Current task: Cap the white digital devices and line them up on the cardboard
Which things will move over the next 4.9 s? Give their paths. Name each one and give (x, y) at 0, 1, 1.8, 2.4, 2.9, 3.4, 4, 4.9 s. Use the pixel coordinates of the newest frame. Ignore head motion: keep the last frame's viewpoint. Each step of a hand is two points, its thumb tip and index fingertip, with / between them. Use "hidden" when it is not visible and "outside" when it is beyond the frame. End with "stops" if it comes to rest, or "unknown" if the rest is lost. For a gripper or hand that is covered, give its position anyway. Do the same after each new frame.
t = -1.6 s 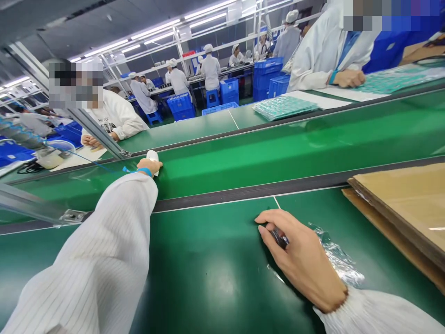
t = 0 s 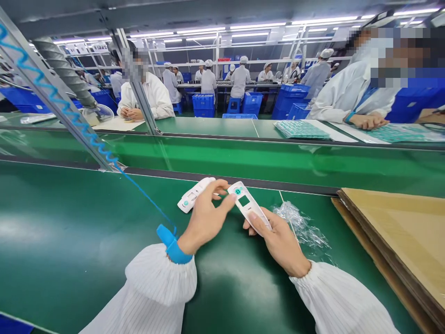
white digital thermometer shell: (249, 206) (258, 213) (378, 198) (390, 210) stops
white digital thermometer shell: (197, 191) (203, 186) (214, 185) (269, 250) (428, 209) (412, 206) (423, 217) (423, 217)
white digital thermometer shell: hidden (213, 193) (223, 190) (206, 193) (206, 193) (206, 193) (241, 208) (251, 210)
left hand: (230, 195)/(228, 186) (204, 190)/(197, 181) (214, 188)/(209, 181) (272, 244)/(277, 242) (247, 214)/(251, 209) (237, 204)/(240, 201) (237, 211)/(241, 202) (244, 203)/(240, 194)
right hand: (250, 211)/(246, 223) (265, 200)/(248, 200) (387, 200)/(380, 195) (263, 252)/(256, 240) (430, 206)/(420, 209) (396, 202)/(392, 199) (238, 212)/(235, 198) (246, 206)/(238, 204)

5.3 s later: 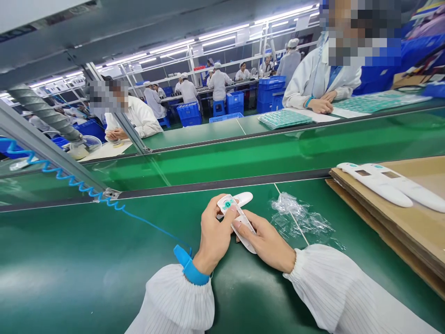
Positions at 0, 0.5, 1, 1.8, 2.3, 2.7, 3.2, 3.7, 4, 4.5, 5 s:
white digital thermometer shell: (238, 222) (238, 223) (239, 228) (240, 230) (241, 231) (242, 227) (240, 228) (241, 229) (246, 224) (340, 184) (417, 179)
white digital thermometer shell: (240, 199) (240, 199) (240, 199) (240, 199) (240, 199) (240, 199) (240, 199) (240, 199) (240, 199) (231, 204) (218, 206)
left hand: (237, 205)/(232, 199) (236, 202)/(233, 202) (237, 205)/(235, 204) (239, 207)/(238, 205) (241, 211)/(238, 197) (238, 208)/(235, 197) (232, 206)/(238, 202) (236, 207)/(238, 201) (233, 206)/(231, 196) (226, 201)/(222, 195) (226, 203)/(227, 198)
right hand: (233, 219)/(232, 227) (233, 221)/(233, 230) (233, 221)/(229, 228) (232, 220)/(227, 226) (234, 218)/(227, 222) (236, 215)/(229, 217) (235, 217)/(228, 216) (235, 217)/(228, 218) (234, 219)/(230, 215) (326, 172)/(313, 173) (405, 173)/(398, 170)

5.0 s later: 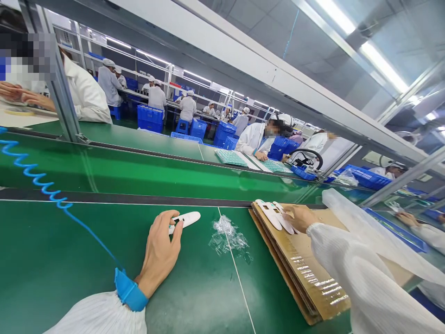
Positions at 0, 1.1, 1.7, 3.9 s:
white digital thermometer shell: (286, 216) (292, 221) (278, 212) hidden
left hand: (180, 221)/(180, 216) (178, 223)/(181, 217) (167, 229)/(173, 221) (173, 229)/(175, 221)
right hand: (283, 212)/(281, 210) (278, 206)/(280, 204) (213, 212)/(207, 206) unknown

